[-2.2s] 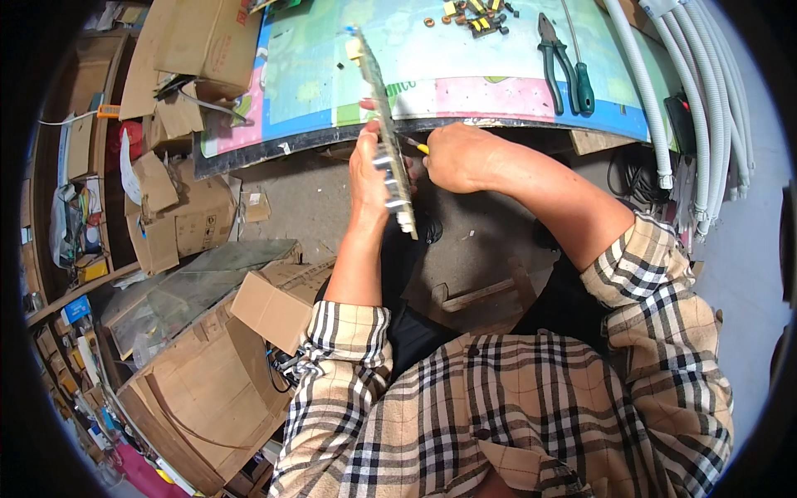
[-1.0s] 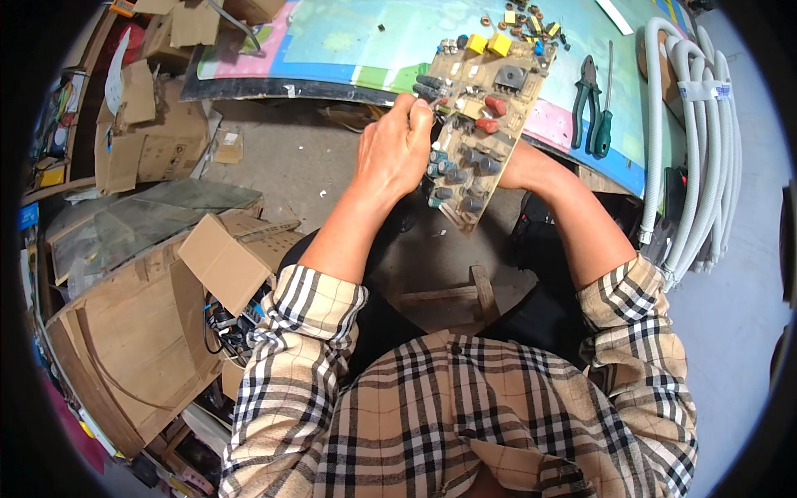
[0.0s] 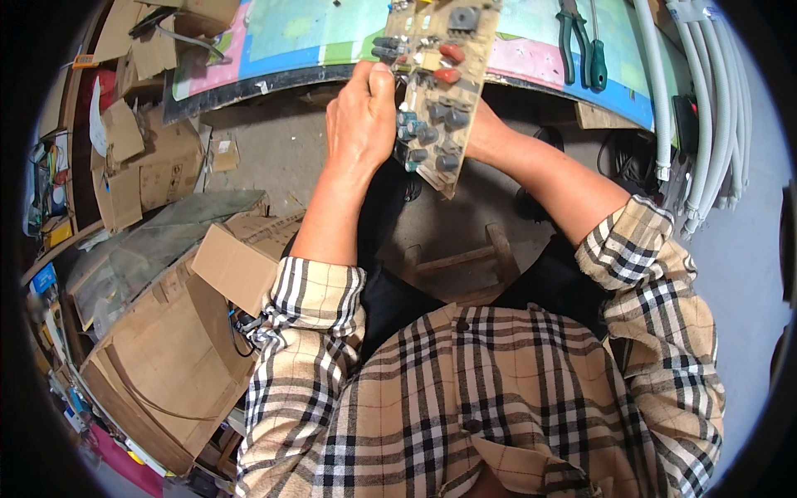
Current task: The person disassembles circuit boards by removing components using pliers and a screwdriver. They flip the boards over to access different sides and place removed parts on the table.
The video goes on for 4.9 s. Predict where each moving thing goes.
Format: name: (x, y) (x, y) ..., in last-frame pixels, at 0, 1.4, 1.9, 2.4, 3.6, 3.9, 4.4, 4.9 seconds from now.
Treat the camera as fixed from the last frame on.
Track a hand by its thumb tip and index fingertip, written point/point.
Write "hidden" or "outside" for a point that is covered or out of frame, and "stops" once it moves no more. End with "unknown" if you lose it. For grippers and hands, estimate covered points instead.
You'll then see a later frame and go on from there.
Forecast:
green and tan circuit board: (436, 81) (358, 71) (348, 72) (351, 75) (353, 76) (342, 83) (351, 76) (339, 75)
yellow-handled cutting pliers: hidden (410, 90) (440, 79) (417, 91) (423, 91) (413, 95) (414, 93) (406, 83)
left hand: (382, 67)/(381, 74) (383, 81)/(404, 94) (354, 70)/(415, 91) (358, 72)/(410, 84) (368, 71)/(414, 77) (364, 82)/(401, 84) (387, 79)/(405, 81) (365, 83)/(368, 69)
right hand: (413, 114)/(399, 91) (425, 116)/(440, 100) (437, 94)/(455, 95) (441, 124)/(449, 112) (454, 118)/(456, 114) (445, 120)/(446, 117) (445, 135)/(441, 118) (444, 118)/(442, 111)

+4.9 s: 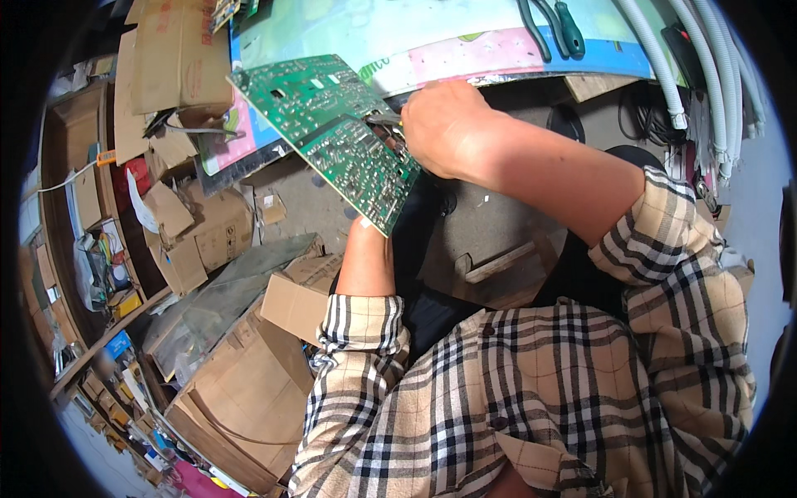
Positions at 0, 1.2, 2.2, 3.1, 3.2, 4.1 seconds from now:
green and tan circuit board: (336, 131) (314, 152) (317, 149) (407, 96) (407, 92) (420, 84)
yellow-handled cutting pliers: (392, 121) (373, 124) (378, 122) hidden hidden hidden
right hand: (435, 142)/(434, 134) (417, 141)/(416, 124) (431, 140)/(427, 123) (401, 117)/(397, 106) (406, 99)/(396, 97) (397, 98)/(376, 94)

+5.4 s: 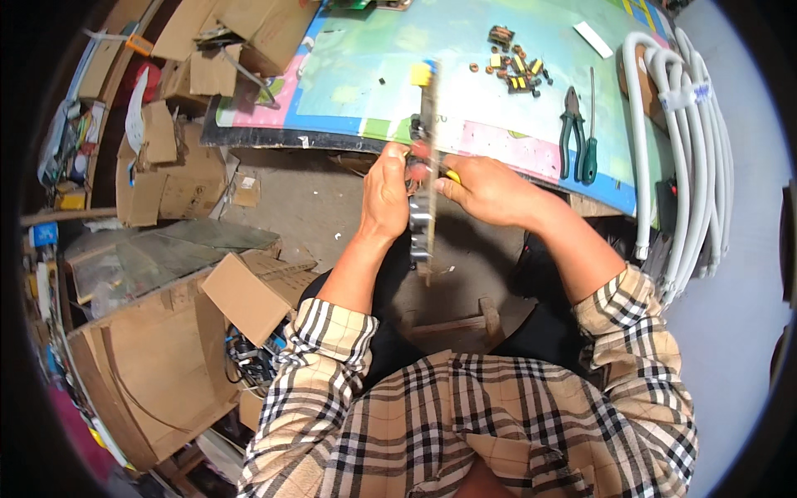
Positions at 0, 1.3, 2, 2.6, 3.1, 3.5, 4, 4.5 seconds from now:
green and tan circuit board: (426, 168) (378, 145) (380, 149) (385, 148) (385, 147) (382, 142) (365, 141) (357, 141)
left hand: (395, 150)/(418, 157) (380, 142)/(439, 166) (381, 143)/(442, 167) (385, 143)/(447, 167) (386, 143)/(449, 172) (391, 144)/(443, 171) (382, 137)/(432, 158) (361, 133)/(429, 145)
right hand: (440, 185)/(451, 181) (474, 173)/(471, 157) (459, 179)/(470, 163) (460, 193)/(468, 168) (457, 174)/(465, 166) (464, 172)/(472, 164) (471, 182)/(474, 171) (453, 188)/(463, 180)

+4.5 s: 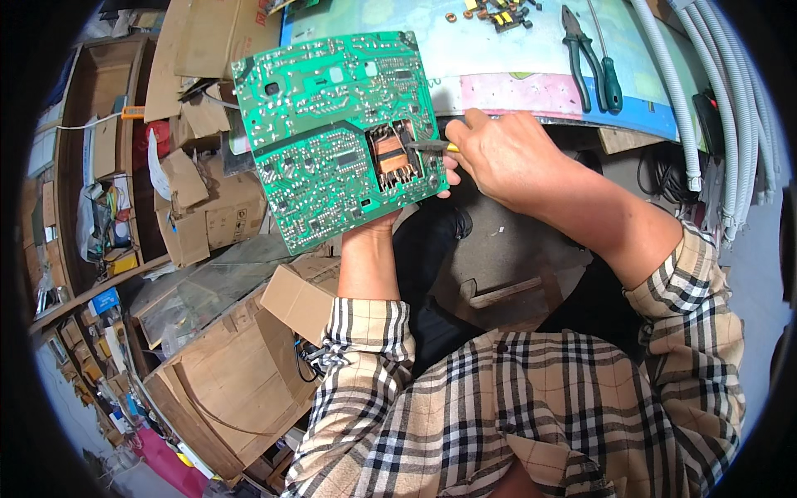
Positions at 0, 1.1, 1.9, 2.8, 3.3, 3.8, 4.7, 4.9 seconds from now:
green and tan circuit board: (342, 137) (342, 144) (341, 144) (467, 88) (467, 109) (465, 116) (474, 118) (470, 120)
yellow-handled cutting pliers: (448, 147) (455, 179) (461, 166) (558, 102) stops
left hand: (344, 129)/(421, 116) (325, 132)/(395, 115) (342, 128)/(406, 113) (437, 85)/(406, 95) (447, 114)/(412, 108) (442, 128)/(418, 102) (448, 128)/(427, 112) (443, 130)/(421, 116)
right hand: (460, 155)/(470, 143) (490, 187)/(483, 175) (487, 177)/(484, 162) (529, 42)/(528, 67) (541, 92)/(548, 87) (470, 87)/(458, 62) (484, 78)/(464, 57) (476, 85)/(453, 56)

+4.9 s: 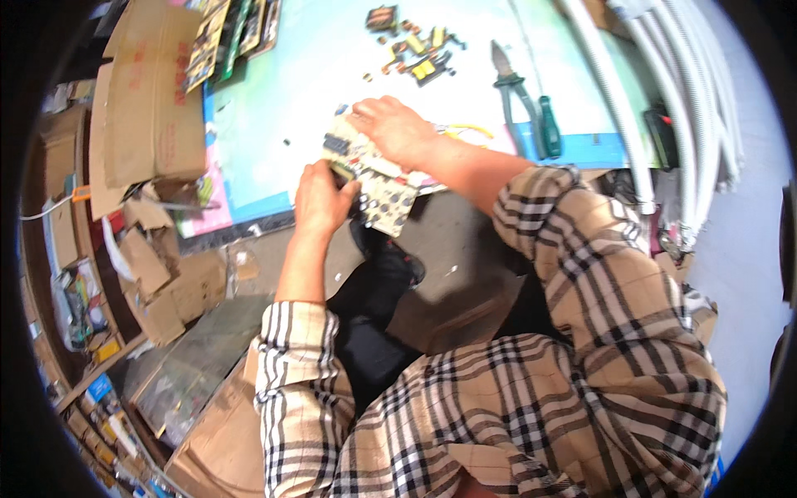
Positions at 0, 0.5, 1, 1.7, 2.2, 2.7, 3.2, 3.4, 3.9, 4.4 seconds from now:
green and tan circuit board: (376, 169) (364, 160) (356, 163) (353, 166) (360, 166) (364, 164) (369, 158) (368, 157) (362, 162) (355, 162)
green-handled long screwdriver: (539, 87) (510, 87) (525, 68) (381, 167) (365, 166) (332, 183) (343, 166) (360, 151) (380, 215) (390, 235)
left hand: (355, 184)/(333, 176) (332, 175)/(318, 156) (329, 164)/(320, 131) (363, 155)/(297, 170) (375, 153)/(299, 156) (380, 150)/(306, 146) (379, 149)/(311, 140) (346, 158)/(317, 129) (335, 165)/(317, 135) (330, 172)/(308, 146)
right hand: (375, 135)/(349, 113) (519, 101)/(533, 96) (541, 80)/(549, 84) (451, 152)/(457, 135) (434, 153)/(435, 139) (423, 156)/(427, 143) (425, 134)/(434, 120) (434, 123)/(446, 109) (432, 231)/(446, 228) (449, 257)/(461, 249)

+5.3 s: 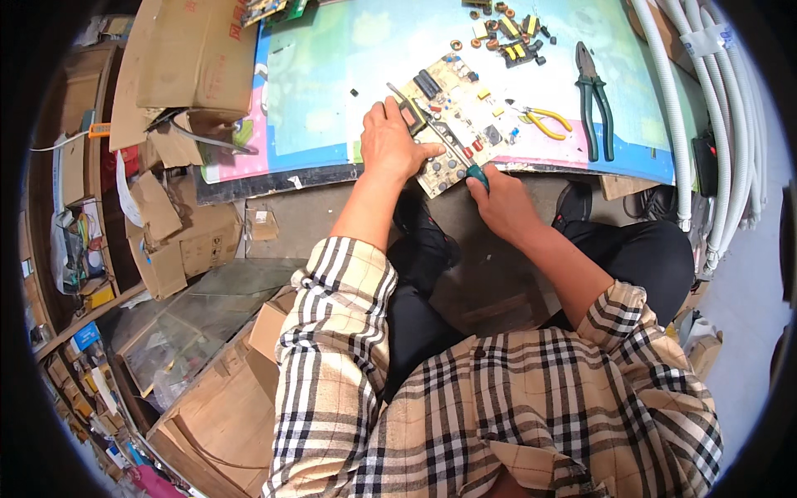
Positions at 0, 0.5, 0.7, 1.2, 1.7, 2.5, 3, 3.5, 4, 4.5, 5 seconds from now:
green and tan circuit board: (451, 124) (463, 120) (462, 119) (462, 112) (455, 113) (418, 116) (415, 115) (409, 116) (390, 119) (402, 112) (395, 110)
green-handled long screwdriver: (453, 149) (460, 140) (461, 137) (468, 122) (464, 130) (434, 128) (435, 133) (421, 143) (419, 145) (433, 145) (601, 62)
left hand: (437, 152)/(393, 103) (450, 144)/(398, 101) (452, 141)/(397, 99) (453, 129)/(401, 97) (439, 124)/(398, 103) (384, 119)/(374, 117) (385, 126)/(387, 122) (383, 137)/(375, 122) (371, 142)/(364, 127) (380, 135)/(366, 127) (375, 130)/(360, 124)
right hand: (473, 185)/(486, 179) (476, 176)/(495, 171) (479, 161)/(504, 173) (484, 138)/(521, 160) (486, 153)/(501, 151) (477, 149)/(480, 140) (467, 157)/(475, 143) (459, 178)/(462, 172) (454, 169)/(459, 163) (465, 178)/(475, 164) (624, 98)/(623, 98)

